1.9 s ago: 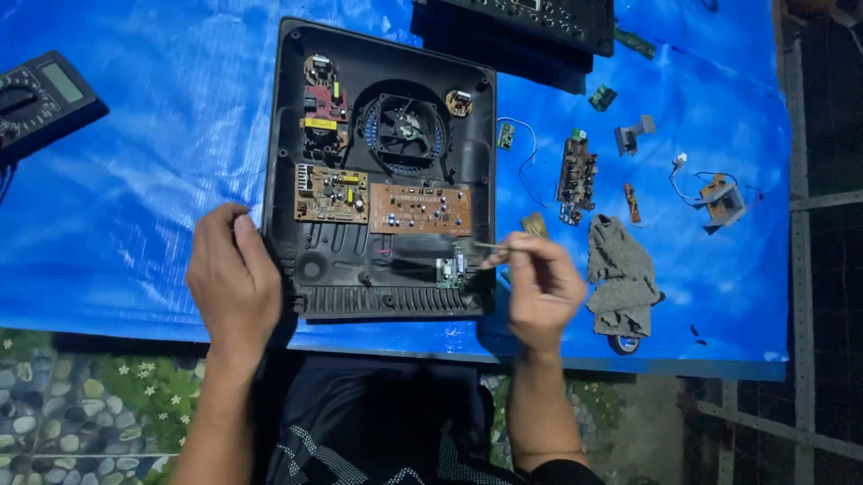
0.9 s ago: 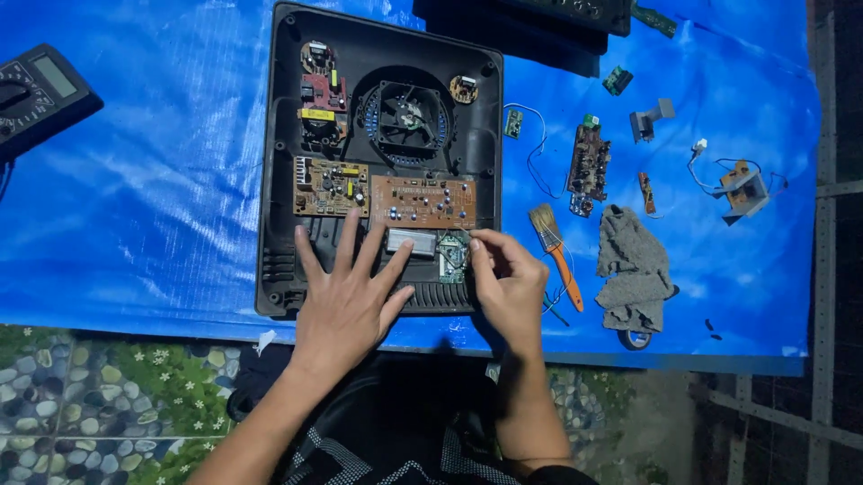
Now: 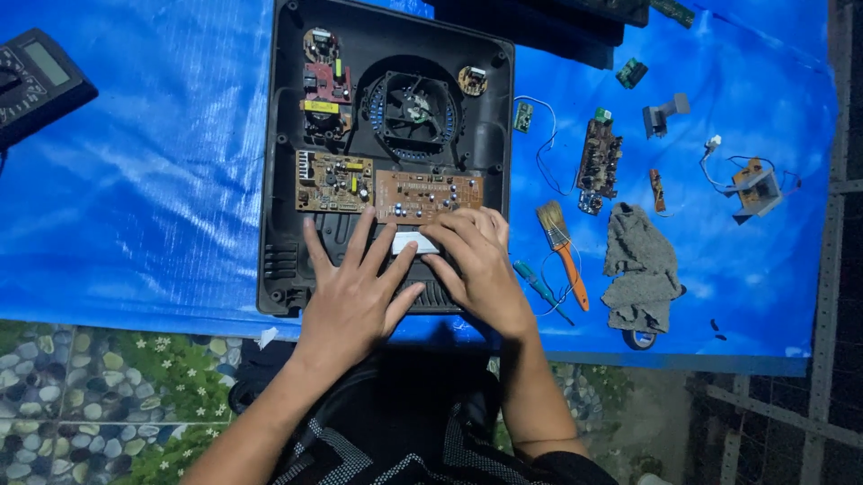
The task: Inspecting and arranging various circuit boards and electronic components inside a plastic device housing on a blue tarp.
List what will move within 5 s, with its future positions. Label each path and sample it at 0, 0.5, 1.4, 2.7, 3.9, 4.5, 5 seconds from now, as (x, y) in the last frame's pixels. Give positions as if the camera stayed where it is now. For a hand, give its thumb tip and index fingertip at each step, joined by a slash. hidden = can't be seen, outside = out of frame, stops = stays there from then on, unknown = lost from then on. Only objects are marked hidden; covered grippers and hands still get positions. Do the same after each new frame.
left hand: (423, 286)/(412, 249) (420, 279)/(410, 248) (408, 269)/(407, 252) (409, 266)/(408, 256) (411, 269)/(409, 261) (406, 266)/(403, 247) (402, 265)/(402, 238)
right hand: (424, 254)/(420, 228) (424, 263)/(423, 237) (433, 264)/(442, 231) (436, 262)/(439, 236) (434, 267)/(435, 245) (428, 270)/(429, 243) (421, 265)/(424, 238)

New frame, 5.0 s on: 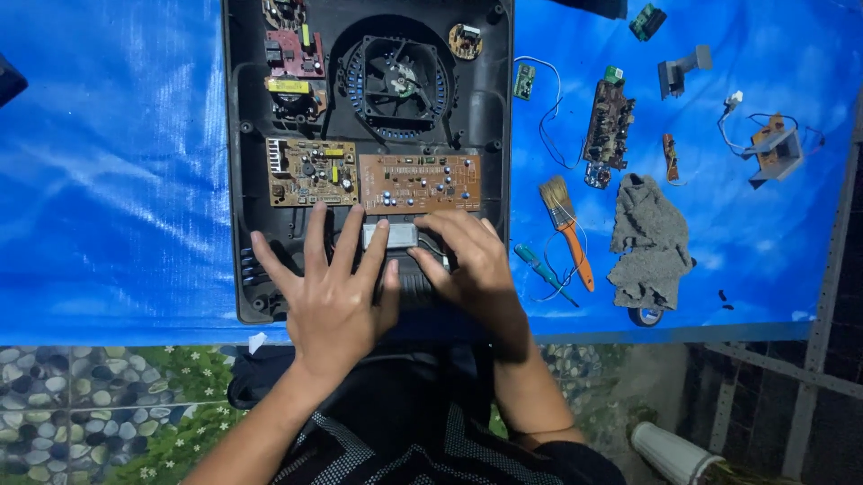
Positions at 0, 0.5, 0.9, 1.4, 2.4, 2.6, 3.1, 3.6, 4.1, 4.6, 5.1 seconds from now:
silver rectangular module with wires: (390, 236) (394, 236) (397, 237) (397, 236) (397, 232) (394, 233) (394, 233) (394, 233) (400, 233) (616, 174) (599, 187)
left hand: (387, 255)/(385, 223) (397, 257)/(393, 228) (399, 257)/(398, 227) (399, 258)/(400, 226) (391, 253)/(391, 230) (383, 271)/(388, 250) (272, 238)/(254, 205) (272, 237)/(288, 230) (279, 244)/(287, 234) (271, 248)/(278, 234) (282, 245)/(287, 231)
right hand: (410, 251)/(410, 222) (428, 250)/(432, 222) (446, 248)/(444, 226) (463, 261)/(473, 211) (464, 257)/(475, 207) (454, 259)/(466, 215) (464, 219)/(470, 182) (450, 206)/(448, 173) (410, 253)/(412, 220) (615, 194)/(639, 174) (680, 166)/(707, 155)

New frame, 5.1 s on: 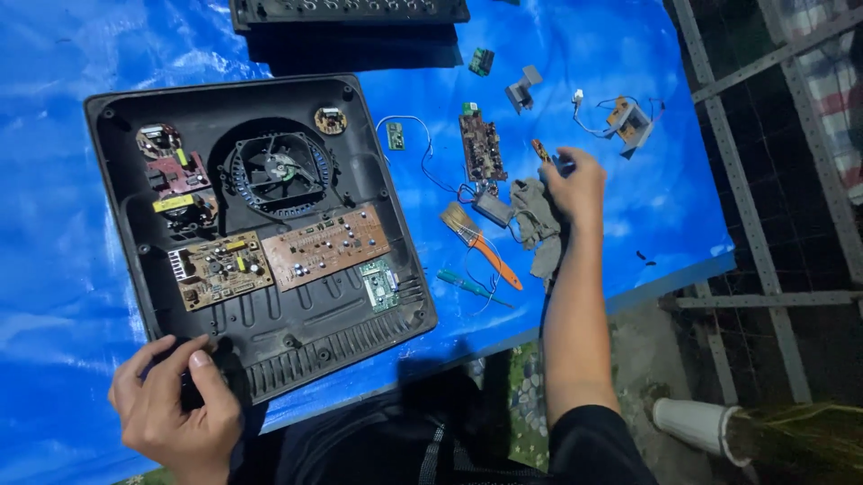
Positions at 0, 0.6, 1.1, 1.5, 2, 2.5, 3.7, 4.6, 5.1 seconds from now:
small narrow orange circuit board: (543, 154) (519, 156) (375, 232) (338, 246) (339, 247) (443, 162) (437, 157) stops
left hand: (200, 362)/(202, 347) (189, 367)/(193, 350) (178, 364)/(177, 348) (180, 362)/(179, 347) (181, 362)/(180, 347) (181, 364)/(180, 347) (183, 363)/(185, 348) (183, 369)/(188, 352) (182, 371)/(186, 354)
right hand: (545, 167)/(562, 152) (524, 175)/(526, 159) (392, 243)/(384, 226) (356, 248)/(345, 229) (354, 251)/(346, 234) (452, 185)/(454, 166) (447, 166)/(449, 153) (481, 192)/(477, 168) (494, 210)/(500, 190)

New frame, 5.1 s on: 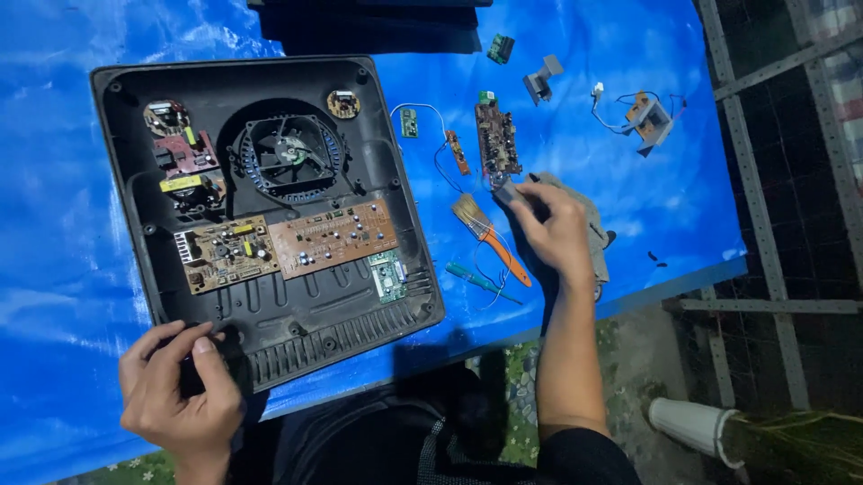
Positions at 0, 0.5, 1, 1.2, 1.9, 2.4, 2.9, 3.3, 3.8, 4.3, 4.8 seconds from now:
silver rectangular module with wires: (512, 198) (538, 194) (518, 211) (519, 185) (426, 237) (488, 271) (481, 265) stops
left hand: (199, 349)/(204, 332) (198, 347)/(203, 330) (199, 346)/(203, 331) (198, 345)/(201, 330) (195, 342)/(197, 327) (183, 355)/(125, 340) (188, 348)/(169, 328) (187, 352)/(164, 330) (192, 345)/(174, 326) stops
right hand: (516, 206)/(523, 186) (541, 214)/(553, 195) (518, 225)/(524, 197) (513, 202)/(519, 171) (419, 257)/(412, 219) (482, 290)/(489, 259) (491, 277)/(491, 255) (542, 237)/(547, 218) (495, 172)/(520, 144) (472, 166)/(517, 131) (488, 163)/(515, 121)

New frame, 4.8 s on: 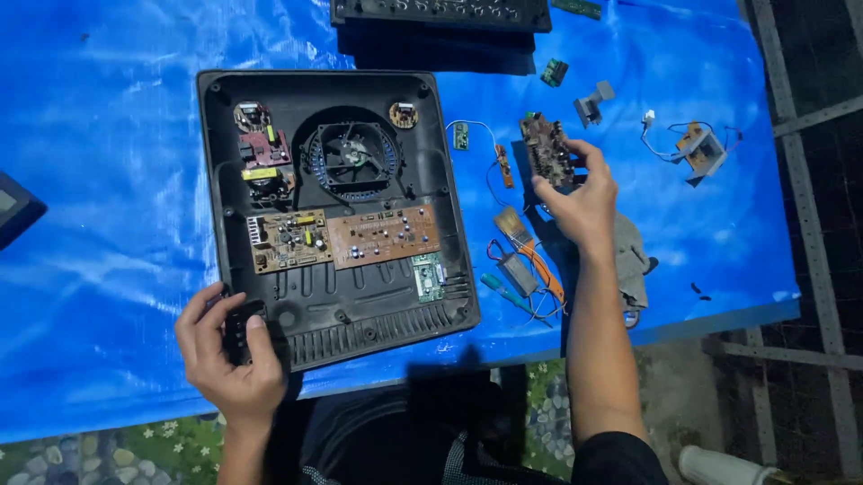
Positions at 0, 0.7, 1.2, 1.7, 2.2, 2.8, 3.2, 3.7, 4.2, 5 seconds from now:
dark brown circuit board: (550, 154) (487, 228) (530, 210) (527, 214) (529, 214) (442, 268) (294, 346) (241, 368) (253, 356) (250, 346)
tan circuit board with yellow transformer and heatsink: (289, 241) (289, 241) (289, 241) (289, 241) (289, 241) (289, 241) (289, 241) (289, 241) (285, 241) (454, 128)
left hand: (255, 324)/(242, 301) (246, 327)/(226, 299) (250, 327)/(231, 301) (252, 327)/(239, 303) (246, 318)/(238, 299) (240, 330)/(241, 309) (248, 377)/(253, 339) (211, 367)/(214, 336) (219, 353)/(229, 319) (213, 345)/(218, 307)
right hand: (539, 181)/(570, 143) (500, 268)/(506, 219) (533, 251)/(549, 212) (534, 253)/(546, 220) (535, 239)/(549, 219) (434, 316)/(458, 285) (293, 404)/(320, 362) (309, 317)/(301, 265) (309, 268)/(290, 214) (462, 160)/(479, 116)

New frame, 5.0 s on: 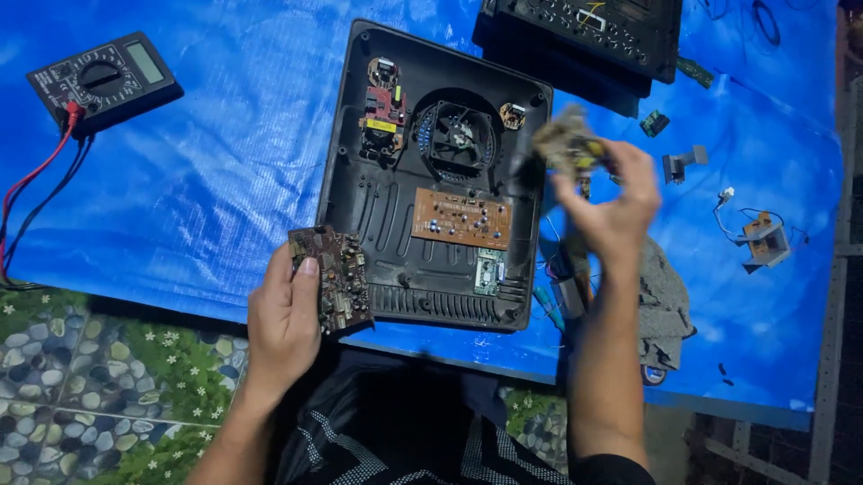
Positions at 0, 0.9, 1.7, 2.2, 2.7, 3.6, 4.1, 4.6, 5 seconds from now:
dark brown circuit board: (333, 279) (374, 232) (371, 207) stops
tan circuit board with yellow transformer and heatsink: (568, 144) (596, 183) stops
large orange rectangular circuit board: (461, 220) (461, 220) (461, 220) (461, 220) (461, 220) (455, 219) (447, 209) stops
left hand: (303, 266)/(315, 233) (357, 208)/(373, 205) (311, 220)/(315, 216) (306, 220)/(322, 258) (303, 219)/(321, 263) (304, 219)/(323, 263) (306, 220)/(325, 257) (308, 221)/(326, 246) (311, 223)/(328, 244)
right hand: (562, 176)/(597, 141) (373, 299)/(385, 205) (369, 254)/(373, 174) (369, 252)/(376, 171) (425, 228)/(438, 161) (454, 246)/(451, 188) (439, 234)/(440, 174) (463, 239)/(470, 174) (487, 249)/(504, 191)

